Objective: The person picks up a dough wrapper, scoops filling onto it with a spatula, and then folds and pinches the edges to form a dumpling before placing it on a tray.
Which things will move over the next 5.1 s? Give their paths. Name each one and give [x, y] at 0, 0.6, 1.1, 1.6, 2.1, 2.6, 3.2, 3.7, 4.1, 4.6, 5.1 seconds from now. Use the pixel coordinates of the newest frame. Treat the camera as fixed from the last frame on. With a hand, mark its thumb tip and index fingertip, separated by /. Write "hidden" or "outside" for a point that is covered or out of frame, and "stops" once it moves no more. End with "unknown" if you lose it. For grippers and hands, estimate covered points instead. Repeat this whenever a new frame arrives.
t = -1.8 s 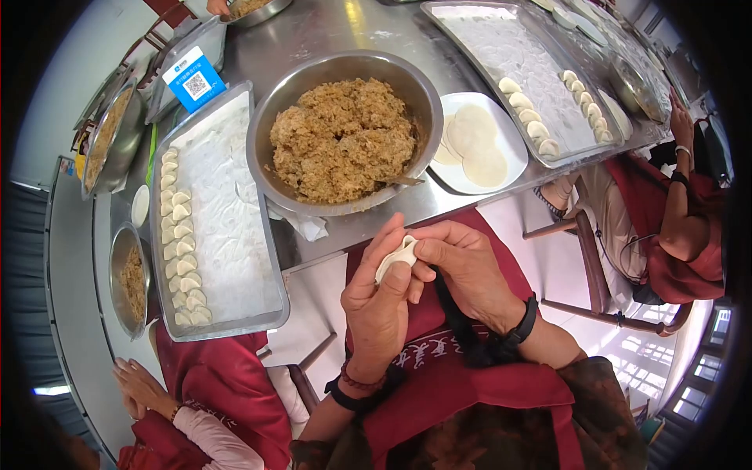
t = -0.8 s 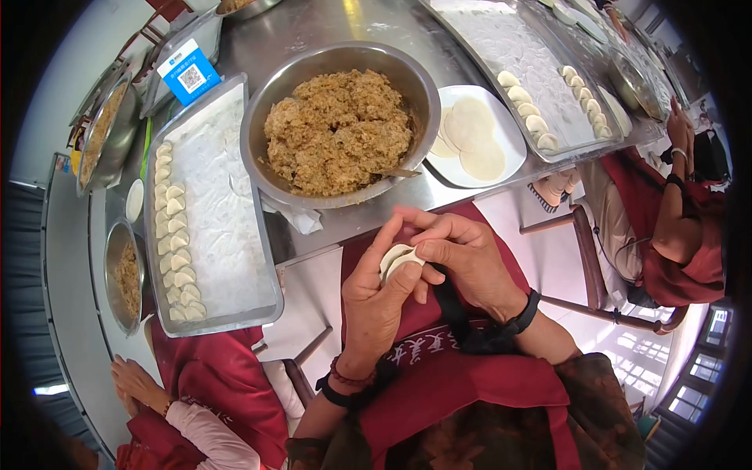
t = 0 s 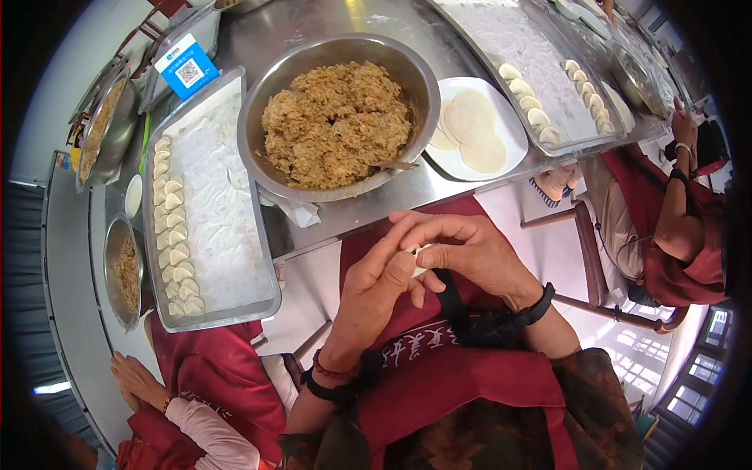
white dough dumpling: [418, 257] [398, 274] [398, 264] [401, 265] [410, 262] [408, 263] [413, 256] stops
left hand: [406, 251]/[420, 221] [359, 231]/[418, 235] [357, 226]/[422, 230] [363, 231]/[426, 237] [364, 228]/[426, 230] [367, 227]/[428, 232] [379, 233]/[424, 231] [393, 239]/[424, 233] [389, 237]/[426, 232] [392, 242]/[428, 241] [365, 231]/[426, 227]
right hand: [423, 255]/[414, 249] [420, 270]/[412, 259] [414, 259]/[408, 250] [411, 270]/[405, 257] [417, 256]/[413, 248] [411, 266]/[403, 252] [416, 254]/[412, 248] [413, 255]/[409, 244] [418, 247]/[414, 242] [415, 261]/[405, 245] [415, 263]/[405, 257]

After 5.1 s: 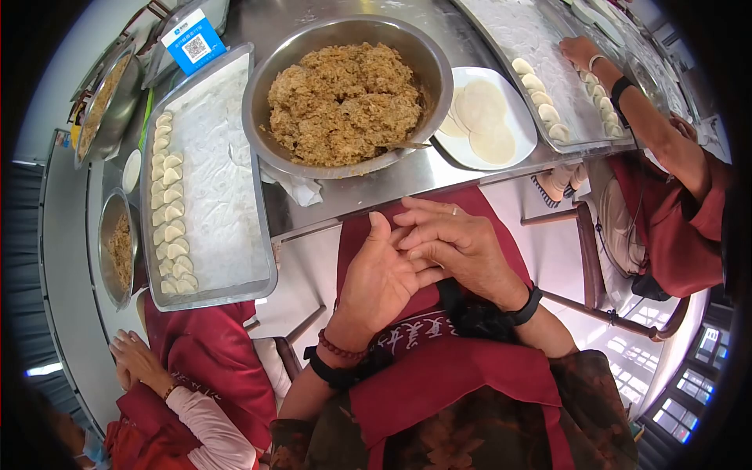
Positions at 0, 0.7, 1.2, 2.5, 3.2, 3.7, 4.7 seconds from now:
left hand: [371, 211]/[433, 211] [366, 213]/[430, 212] [374, 213]/[422, 202] [388, 225]/[420, 204] [391, 224]/[420, 205] [380, 218]/[429, 221] [376, 200]/[442, 205]
right hand: [420, 247]/[409, 240] [416, 252]/[405, 236] [417, 248]/[408, 234] [421, 255]/[410, 213] [423, 244]/[418, 235] [418, 275]/[419, 266] [441, 239]/[433, 232]

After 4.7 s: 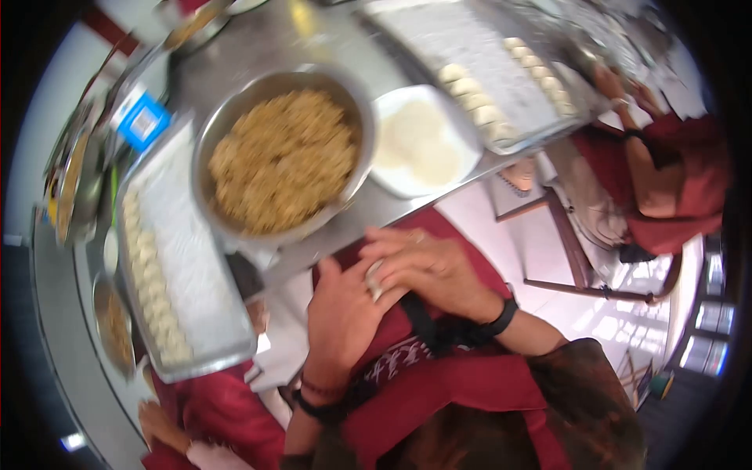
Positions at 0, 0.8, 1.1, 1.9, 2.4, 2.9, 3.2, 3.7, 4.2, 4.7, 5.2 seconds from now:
white dough dumpling: [375, 278] [500, 90] [522, 51] [441, 61] [438, 66] [439, 60] stops
round dough wrapper: [419, 129] [419, 129] [419, 129] [419, 129] [419, 129] [419, 129] [419, 129] [415, 122] [428, 135] [345, 256] [325, 281]
left hand: [320, 257]/[386, 246] [351, 227]/[403, 232] [355, 235]/[396, 238] [372, 235]/[399, 240] [368, 241]/[396, 244] [368, 243]/[394, 243] [368, 249]/[394, 247] [365, 256]/[390, 251] [359, 244]/[388, 239] [324, 259]/[336, 232] [299, 277]/[315, 257]
right hand: [390, 281]/[379, 276] [505, 126]/[495, 126] [520, 37]/[512, 42] [436, 58]/[433, 58] [433, 61]/[429, 63] [443, 75]/[437, 67] [416, 156]/[413, 136] [410, 150]/[410, 141] [466, 125]/[445, 120] [386, 224]/[376, 212] [322, 210]/[326, 195]

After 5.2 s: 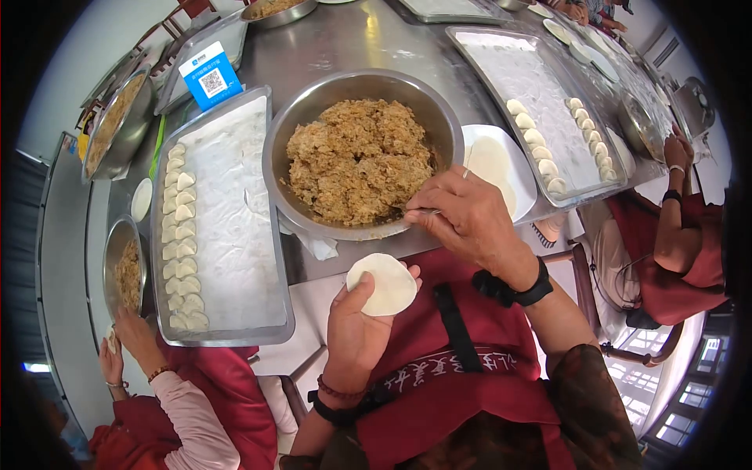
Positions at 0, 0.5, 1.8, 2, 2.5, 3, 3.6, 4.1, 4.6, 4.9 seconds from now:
round dough wrapper: [382, 284] [378, 286] [362, 276] [359, 273] [356, 276] [355, 245] [358, 247] [359, 255] stops
flat metal spatula: [418, 211] [414, 95] [403, 176] [404, 190] [418, 190] [400, 210] [397, 286] [419, 260] stops
left hand: [368, 275]/[384, 259] [361, 277]/[379, 262] [341, 268]/[359, 248] [334, 267]/[355, 247] [323, 267]/[351, 247] [292, 230]/[347, 208] [292, 236]/[347, 209] [295, 244]/[353, 219] [300, 244]/[357, 221] [302, 242]/[358, 219]
right hand: [414, 218]/[420, 206] [421, 91]/[417, 87] [406, 172]/[402, 172] [405, 187]/[398, 190] [426, 182]/[412, 183] [436, 225]/[425, 205] [421, 318]/[413, 303] [454, 290]/[446, 269] [443, 295]/[439, 279] [443, 292]/[439, 274]

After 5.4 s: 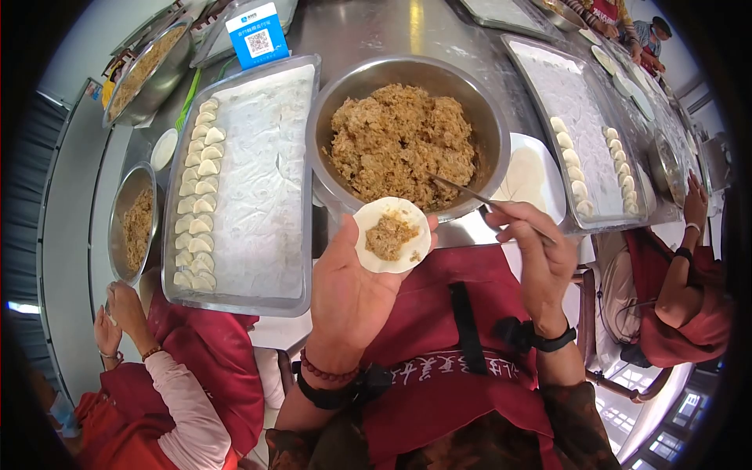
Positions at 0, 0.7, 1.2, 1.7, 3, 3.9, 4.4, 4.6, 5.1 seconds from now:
round dough wrapper: [391, 235] [369, 215] [354, 205] [383, 233] [403, 273] [435, 271] [444, 278] [450, 283] [448, 285]
flat metal spatula: [488, 204] [468, 219] [471, 183] [453, 206] [456, 197] [476, 207] stops
left hand: [342, 214]/[397, 200] [320, 203]/[369, 182] [301, 199]/[349, 175] [319, 212]/[381, 196] [351, 246]/[412, 244] [385, 239]/[445, 239] [395, 245]/[449, 244] [443, 273]/[462, 254] [464, 293]/[460, 260]
right hand: [514, 226]/[503, 205] [506, 213]/[488, 202] [505, 173]/[489, 163] [499, 185]/[475, 183] [476, 200]/[472, 190] [470, 299]/[478, 267] [468, 300]/[470, 292] [469, 294]/[472, 287] [465, 282]/[464, 272]

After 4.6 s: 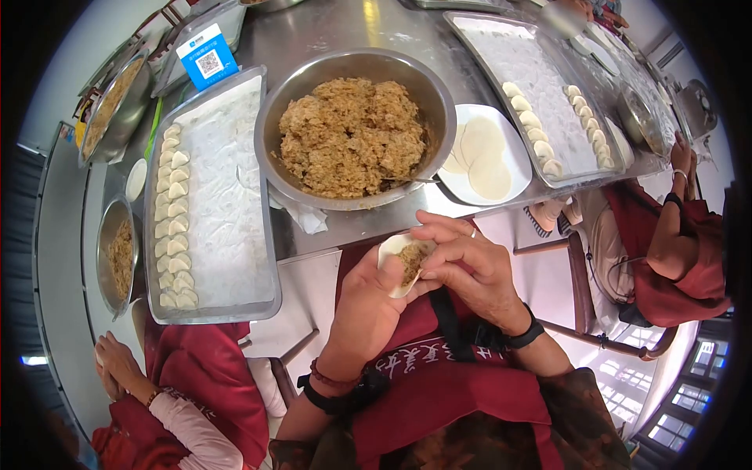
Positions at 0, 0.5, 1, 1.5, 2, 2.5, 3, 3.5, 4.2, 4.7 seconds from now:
round dough wrapper: [403, 262] [404, 265] [399, 255] [399, 260] [408, 263] [411, 262] [416, 273] [408, 280] [401, 293] [400, 280]
left hand: [388, 252]/[413, 231] [422, 271]/[415, 238] [399, 265]/[393, 229] [409, 266]/[401, 230] [413, 273]/[403, 234] [412, 272]/[403, 232] [419, 280]/[422, 239] [368, 252]/[421, 249] [369, 248]/[423, 261] [358, 249]/[419, 254]
right hand: [427, 271]/[428, 263] [420, 259]/[417, 249] [423, 258]/[408, 233] [428, 246]/[417, 237] [426, 254]/[418, 242] [427, 259]/[419, 255] [427, 269]/[414, 255] [425, 270]/[421, 264] [416, 287]/[411, 278] [409, 284]/[405, 270]

